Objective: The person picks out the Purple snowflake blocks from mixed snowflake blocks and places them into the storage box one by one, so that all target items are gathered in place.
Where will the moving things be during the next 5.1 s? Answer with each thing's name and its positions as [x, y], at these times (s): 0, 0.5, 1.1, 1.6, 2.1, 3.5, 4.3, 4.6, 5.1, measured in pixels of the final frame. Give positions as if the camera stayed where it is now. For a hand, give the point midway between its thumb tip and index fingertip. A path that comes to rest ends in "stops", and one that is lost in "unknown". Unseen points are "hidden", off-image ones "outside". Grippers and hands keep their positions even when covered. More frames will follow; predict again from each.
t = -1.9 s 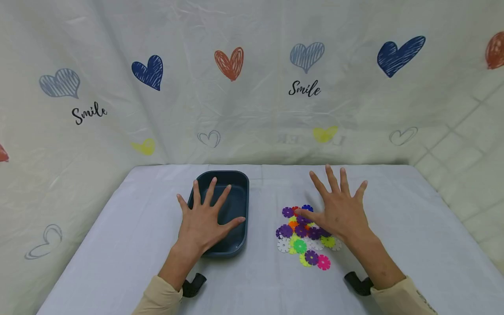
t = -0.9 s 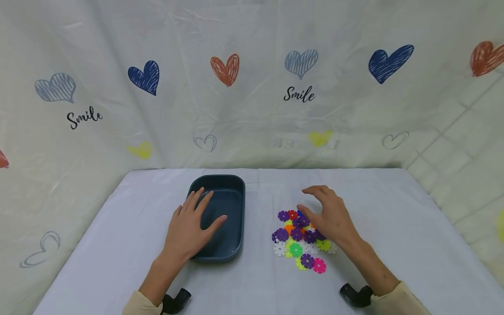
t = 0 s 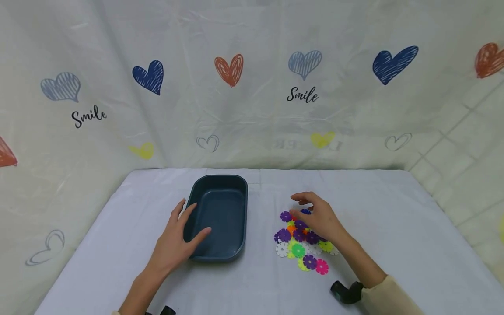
purple snowflake block: [286, 216] [286, 216] [286, 216] [286, 216] [287, 213] [278, 203] [267, 201] [263, 202] [256, 205]
left hand: [209, 217] [205, 222] [204, 227] stops
right hand: [298, 206] [294, 213] [291, 218] [291, 219] [291, 216] [282, 206] [270, 204] [266, 204] [259, 207]

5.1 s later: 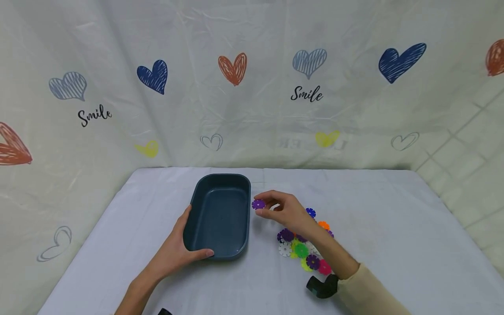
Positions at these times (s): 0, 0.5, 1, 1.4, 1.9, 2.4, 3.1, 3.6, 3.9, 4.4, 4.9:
purple snowflake block: [258, 205] [252, 208] [246, 213] [241, 214] [238, 214] [238, 227] stops
right hand: [261, 207] [255, 210] [249, 215] [244, 217] [241, 215] [247, 213] [261, 216] [271, 219] [278, 220] [285, 223] [290, 227]

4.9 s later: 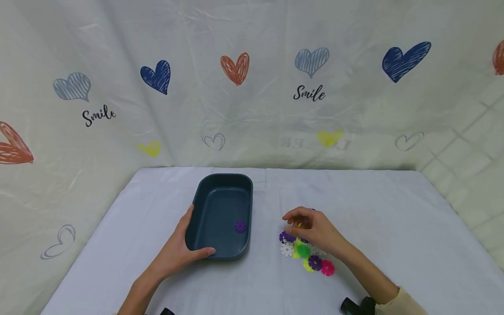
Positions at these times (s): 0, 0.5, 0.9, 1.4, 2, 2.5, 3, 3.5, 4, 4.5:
purple snowflake block: [289, 236] [289, 236] [289, 236] [289, 236] [289, 236] [288, 234] [288, 235] [289, 227] [285, 219] [279, 215]
right hand: [292, 227] [297, 229] [300, 229] [301, 233] [301, 238] [297, 237] [296, 238] [298, 231] [293, 224] [287, 219]

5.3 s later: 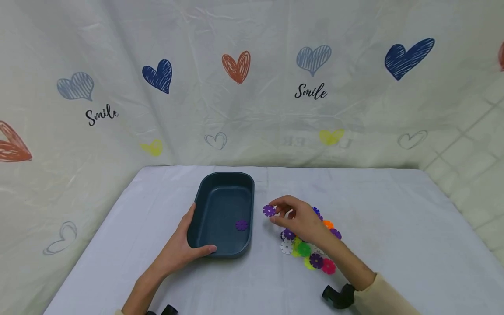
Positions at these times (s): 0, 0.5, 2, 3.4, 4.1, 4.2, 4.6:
purple snowflake block: [269, 210] [265, 209] [248, 207] [242, 211] [231, 215] stops
right hand: [275, 214] [271, 212] [255, 210] [250, 208] [260, 209] [262, 210] [272, 212]

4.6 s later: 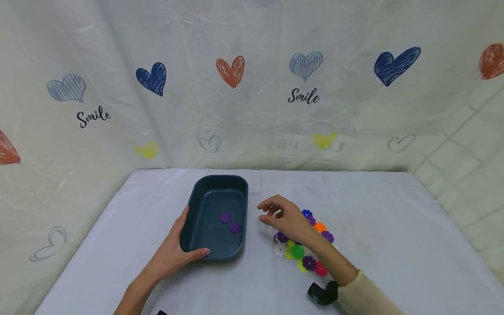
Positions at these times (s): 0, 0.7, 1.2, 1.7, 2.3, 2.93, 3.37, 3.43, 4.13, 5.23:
purple snowflake block: [280, 237] [280, 237] [280, 237] [280, 237] [282, 236] [282, 235] [281, 234] [281, 233] [280, 223] [271, 217]
right hand: [266, 215] [279, 223] [283, 227] [287, 232] [290, 237] [289, 239] [289, 238] [288, 237] [286, 226] [276, 220]

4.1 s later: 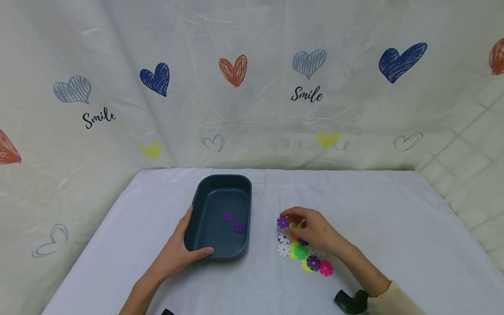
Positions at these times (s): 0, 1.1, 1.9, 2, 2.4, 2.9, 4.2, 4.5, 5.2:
purple snowflake block: [283, 222] [275, 217] [267, 216] [266, 215] [260, 214] [250, 218] [236, 228] [237, 229] [222, 239]
right hand: [290, 225] [280, 220] [272, 218] [271, 218] [265, 217] [256, 220] [242, 231] [242, 229] [252, 225]

